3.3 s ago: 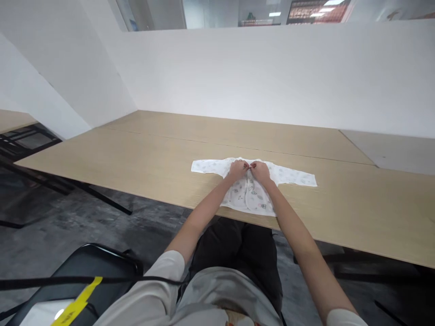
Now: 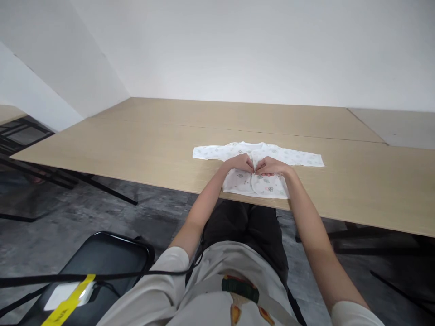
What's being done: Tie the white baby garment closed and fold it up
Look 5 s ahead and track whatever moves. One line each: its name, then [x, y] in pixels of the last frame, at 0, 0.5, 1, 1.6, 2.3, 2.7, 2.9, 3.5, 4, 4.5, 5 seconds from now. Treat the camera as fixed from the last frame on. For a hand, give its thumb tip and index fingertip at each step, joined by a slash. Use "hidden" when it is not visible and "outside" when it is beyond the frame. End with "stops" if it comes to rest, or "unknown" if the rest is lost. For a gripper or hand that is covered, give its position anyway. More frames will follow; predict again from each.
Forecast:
left hand: [253, 173]/[253, 173] [254, 172]/[253, 173] [254, 172]/[256, 172] [251, 157]/[251, 156] [252, 151]/[255, 150] [252, 150]/[255, 149] [252, 150]/[254, 149] [252, 149]/[253, 150] [252, 150]/[252, 153] [247, 153]/[249, 154] [252, 159]/[253, 159]
right hand: [255, 176]/[259, 176] [256, 174]/[260, 175] [256, 172]/[261, 173] [259, 162]/[267, 165] [259, 152]/[257, 152] [259, 152]/[255, 152] [257, 153]/[255, 152] [256, 152]/[256, 153] [258, 153]/[259, 156] [258, 151]/[257, 152] [257, 159]/[258, 162]

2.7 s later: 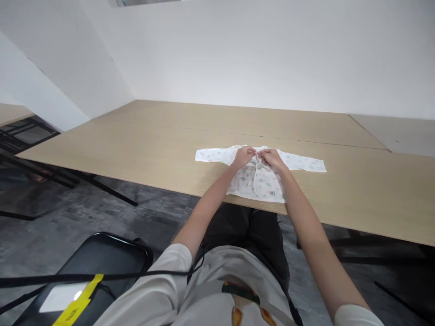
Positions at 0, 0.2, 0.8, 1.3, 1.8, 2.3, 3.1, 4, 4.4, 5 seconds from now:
left hand: [254, 154]/[257, 153] [254, 153]/[256, 153] [254, 153]/[255, 154] [254, 154]/[254, 156] [249, 156]/[251, 157] [254, 163]/[255, 163] [256, 165]/[257, 163] [255, 163]/[256, 159] [253, 165]/[254, 162] [255, 175]/[258, 174]
right hand: [261, 156]/[257, 155] [259, 157]/[257, 156] [258, 155]/[258, 157] [260, 157]/[261, 159] [260, 155]/[259, 156] [259, 163]/[260, 165] [257, 162]/[263, 166] [259, 166]/[260, 167] [259, 165]/[261, 166] [254, 176]/[264, 178]

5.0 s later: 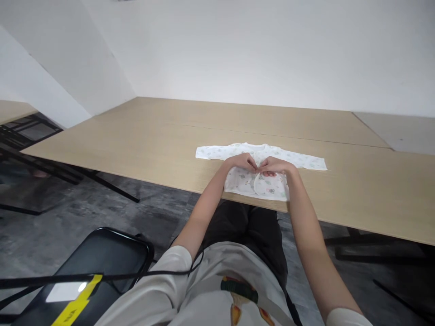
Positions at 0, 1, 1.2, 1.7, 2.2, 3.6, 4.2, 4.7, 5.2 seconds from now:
white patterned baby shirt: [257, 172] [258, 172] [258, 172] [256, 172] [257, 171] [258, 170] [257, 170] [268, 98] [255, 167]
left hand: [255, 173]/[257, 172] [256, 172]/[258, 172] [257, 172]/[258, 171] [256, 170]/[255, 172] [254, 172]/[253, 172] [244, 161]/[238, 146] [211, 147]/[207, 146] [197, 90]/[189, 91] [192, 162]/[188, 165]
right hand: [254, 174]/[264, 175] [260, 174]/[265, 175] [260, 173]/[263, 175] [256, 174]/[259, 174] [257, 175]/[260, 175] [288, 154]/[291, 152] [309, 158]/[315, 159] [366, 95]/[377, 100] unknown

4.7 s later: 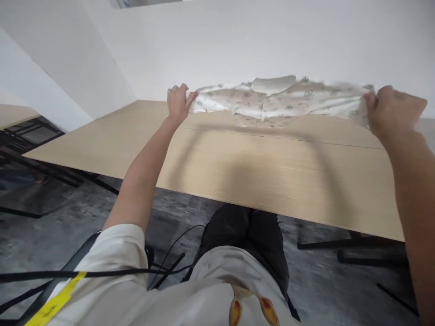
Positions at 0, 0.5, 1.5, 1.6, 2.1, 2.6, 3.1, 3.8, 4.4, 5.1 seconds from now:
white patterned baby shirt: [266, 101] [254, 169] [255, 171] [255, 171] [255, 170] [257, 170] [256, 170] [256, 171] [256, 171] [255, 168]
left hand: [197, 93]/[189, 95] [192, 165]/[188, 168] unknown

